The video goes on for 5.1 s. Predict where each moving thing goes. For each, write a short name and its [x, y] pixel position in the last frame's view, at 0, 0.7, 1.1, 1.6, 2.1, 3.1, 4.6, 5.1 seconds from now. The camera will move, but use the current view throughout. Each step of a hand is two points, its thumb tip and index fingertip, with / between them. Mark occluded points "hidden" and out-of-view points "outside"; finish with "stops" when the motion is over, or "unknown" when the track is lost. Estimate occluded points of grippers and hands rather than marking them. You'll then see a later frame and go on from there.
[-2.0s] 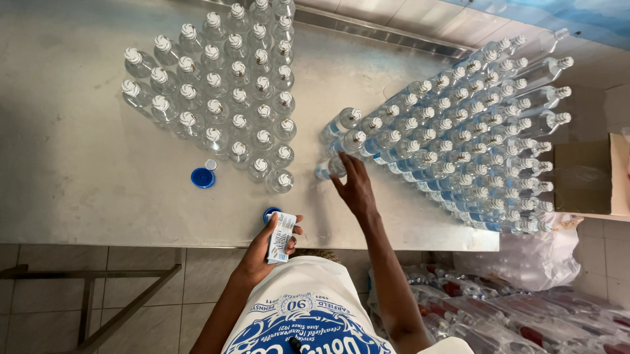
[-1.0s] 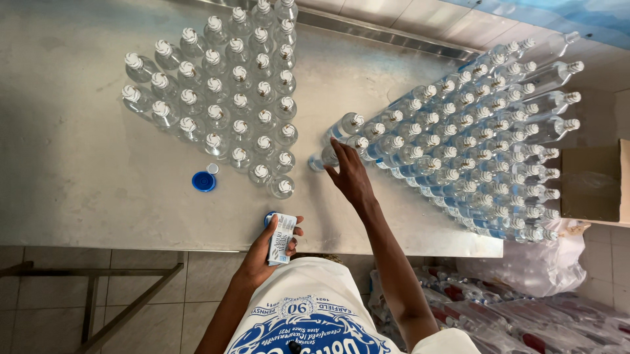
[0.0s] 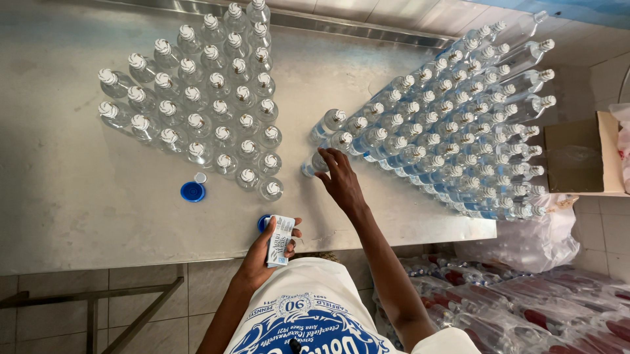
stack of bottle labels: [281, 241] [280, 242] [279, 241] [280, 240] [270, 247] [286, 254] [268, 239] [264, 243]
clear bottle with white cap: [317, 163] [308, 143] [310, 140] [311, 141] [316, 138] stops
clear bottle with white cap: [272, 188] [272, 188] [272, 188] [272, 188] [272, 188] [272, 188] [272, 188] [309, 198]
left hand: [273, 219]/[299, 220] [272, 221]/[298, 221] [271, 219]/[297, 220] [271, 220]/[298, 220] [259, 226]/[288, 224] [285, 232]/[308, 239] [262, 223]/[283, 224] [256, 228]/[278, 228]
right hand: [317, 174]/[319, 149] [310, 152]/[307, 127] [316, 144]/[314, 118] [319, 150]/[314, 126] [276, 207]/[269, 175] [302, 243]/[307, 221] [313, 216]/[321, 188] [305, 212]/[324, 182]

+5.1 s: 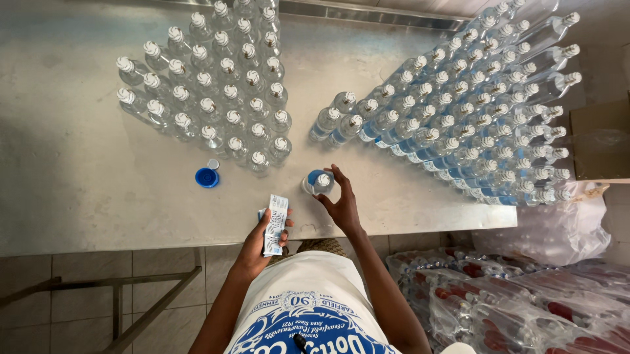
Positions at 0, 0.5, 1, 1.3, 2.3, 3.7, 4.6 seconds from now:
stack of bottle labels: [276, 225] [272, 227] [270, 229] [270, 228] [270, 225] [287, 234] [326, 262]
clear bottle with white cap: [319, 182] [318, 183] [319, 182] [318, 183] [330, 146] stops
clear bottle with white cap: [280, 148] [280, 148] [280, 148] [280, 148] [280, 148] [313, 194] [312, 194]
left hand: [267, 210]/[289, 212] [263, 211]/[286, 212] [260, 214]/[284, 214] [261, 213]/[284, 213] [262, 209]/[285, 210] [282, 218]/[304, 220] [324, 243]/[341, 241]
right hand: [315, 195]/[334, 164] [307, 194]/[328, 160] [304, 194]/[325, 164] [304, 197]/[326, 162] [323, 153]/[341, 132] [303, 205]/[321, 180] [339, 237]/[340, 224]

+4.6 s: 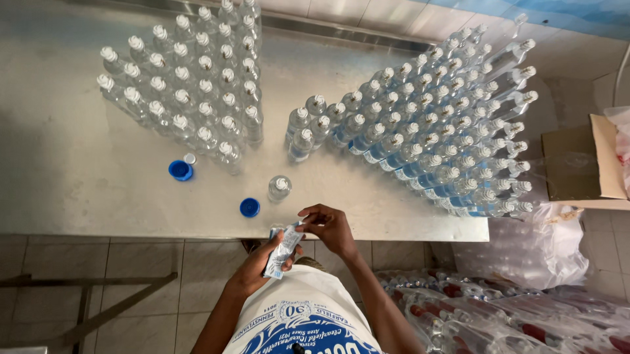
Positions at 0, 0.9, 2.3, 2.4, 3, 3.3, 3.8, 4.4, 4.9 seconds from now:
stack of bottle labels: [282, 253] [236, 239] [201, 220] [203, 219] [210, 209] [217, 209] [215, 207] [198, 212] [201, 218]
clear bottle with white cap: [279, 188] [279, 188] [272, 185] [274, 185] [276, 116] [280, 102] [286, 107] [278, 110] [289, 101]
clear bottle with white cap: [253, 121] [253, 121] [253, 121] [253, 121] [253, 121] [253, 121] [253, 121] [253, 121] [257, 134]
left hand: [281, 232]/[301, 235] [227, 216]/[256, 217] [196, 196]/[225, 205] [198, 195]/[228, 202] [201, 186]/[231, 189] [207, 186]/[238, 189] [207, 184]/[238, 187] [192, 189]/[224, 193] [198, 194]/[228, 200]
right hand: [297, 229]/[299, 215] [284, 192]/[282, 173] [276, 198]/[276, 177] [283, 199]/[275, 180] [281, 123]/[274, 104] [288, 100]/[285, 90] [295, 106]/[294, 98] [279, 109]/[269, 95] [248, 144]/[262, 125]

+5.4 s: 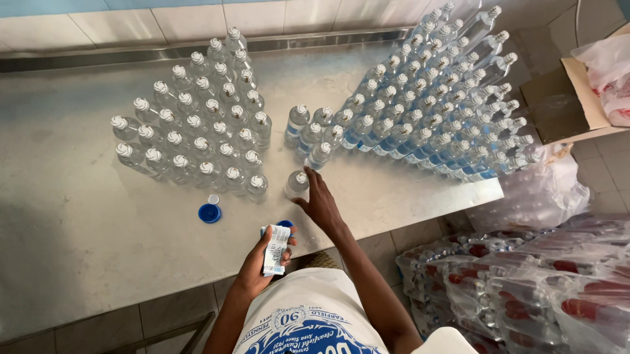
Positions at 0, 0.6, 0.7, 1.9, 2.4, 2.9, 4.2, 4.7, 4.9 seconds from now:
stack of bottle labels: [277, 250] [308, 255] [307, 253] [281, 247] [274, 251] [270, 256] [254, 249] [246, 249] [246, 248]
clear bottle with white cap: [297, 184] [303, 182] [303, 182] [300, 181] [297, 185] [297, 185] [284, 154] stops
left hand: [269, 229]/[294, 230] [304, 234]/[318, 239] [300, 231]/[319, 234] [266, 228]/[290, 222] [259, 232]/[283, 226] [252, 237]/[278, 230] [236, 230]/[264, 222] [227, 231]/[256, 221] [226, 230]/[255, 221]
right hand: [292, 200]/[305, 167] [314, 235]/[310, 226] [316, 230]/[313, 222] [300, 191]/[307, 165] [294, 199]/[298, 167] [292, 201]/[296, 168] [284, 152]/[284, 142] [295, 130]/[287, 123] [299, 130]/[290, 123]

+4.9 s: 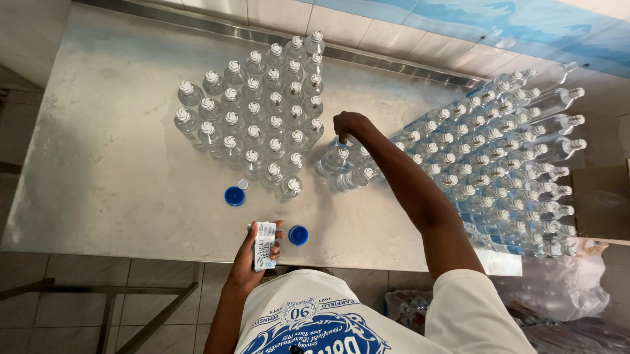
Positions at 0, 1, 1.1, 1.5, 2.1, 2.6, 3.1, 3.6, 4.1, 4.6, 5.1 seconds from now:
stack of bottle labels: [265, 246] [271, 255] [275, 256] [304, 210] [314, 186] [304, 181] [299, 185] [228, 223] [234, 223] [183, 272] [167, 291]
clear bottle with white cap: [313, 131] [311, 141] [310, 141] [311, 140] [314, 138] [311, 140] [309, 145] [309, 158] [327, 201] [325, 206] [325, 206]
clear bottle with white cap: [273, 174] [273, 174] [273, 174] [273, 174] [273, 174] [252, 176] [242, 185] [230, 189] [230, 189] [230, 189] [182, 162]
clear bottle with white cap: [290, 188] [290, 188] [290, 188] [290, 188] [295, 186] [275, 178] [264, 180] [270, 184] stops
clear bottle with white cap: [251, 160] [251, 160] [251, 160] [251, 160] [251, 160] [236, 155] stops
left hand: [253, 223]/[280, 222] [261, 232]/[287, 231] [265, 233]/[290, 231] [311, 196]/[314, 197] [319, 182]/[306, 171] [311, 179]/[311, 182] [306, 182]/[306, 187] [234, 212]/[227, 206] [235, 205]/[220, 196] [163, 259]/[168, 244] [151, 276]/[166, 258]
right hand: [345, 145]/[338, 135] [314, 140]/[312, 129] [313, 141]/[312, 131] [310, 138]/[310, 129] [311, 133]/[314, 137] [309, 131]/[312, 135] [305, 139]/[310, 144] [305, 153]/[312, 147] [324, 199]/[329, 189] [296, 220]/[298, 214] [200, 173]/[189, 147]

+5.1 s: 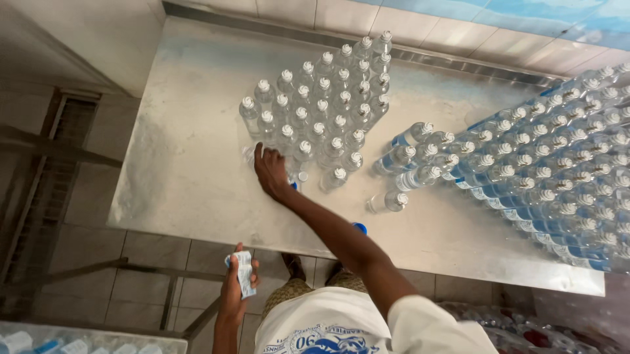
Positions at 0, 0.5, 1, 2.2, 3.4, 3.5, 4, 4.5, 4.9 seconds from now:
stack of bottle labels: [244, 273] [234, 252] [244, 252] [219, 269] [343, 266] [350, 264] [350, 256] [346, 260] [337, 261]
clear bottle with white cap: [258, 156] [256, 171] stops
blue plastic cap: [360, 228] [360, 228] [357, 225] [230, 202] stops
left hand: [232, 258]/[241, 244] [223, 234]/[235, 222] [236, 235]/[248, 224] [204, 253]/[222, 240] [344, 240]/[363, 252] [347, 237]/[369, 253] [347, 235]/[362, 232] [343, 239]/[357, 238] [334, 241]/[348, 238]
right hand: [269, 167]/[261, 143] [248, 181]/[261, 159] [342, 234]/[350, 210] [237, 196]/[238, 191] [357, 249]/[358, 238] [364, 245]/[363, 234] [413, 198]/[411, 191] [398, 212]/[425, 183] [384, 213]/[406, 184]

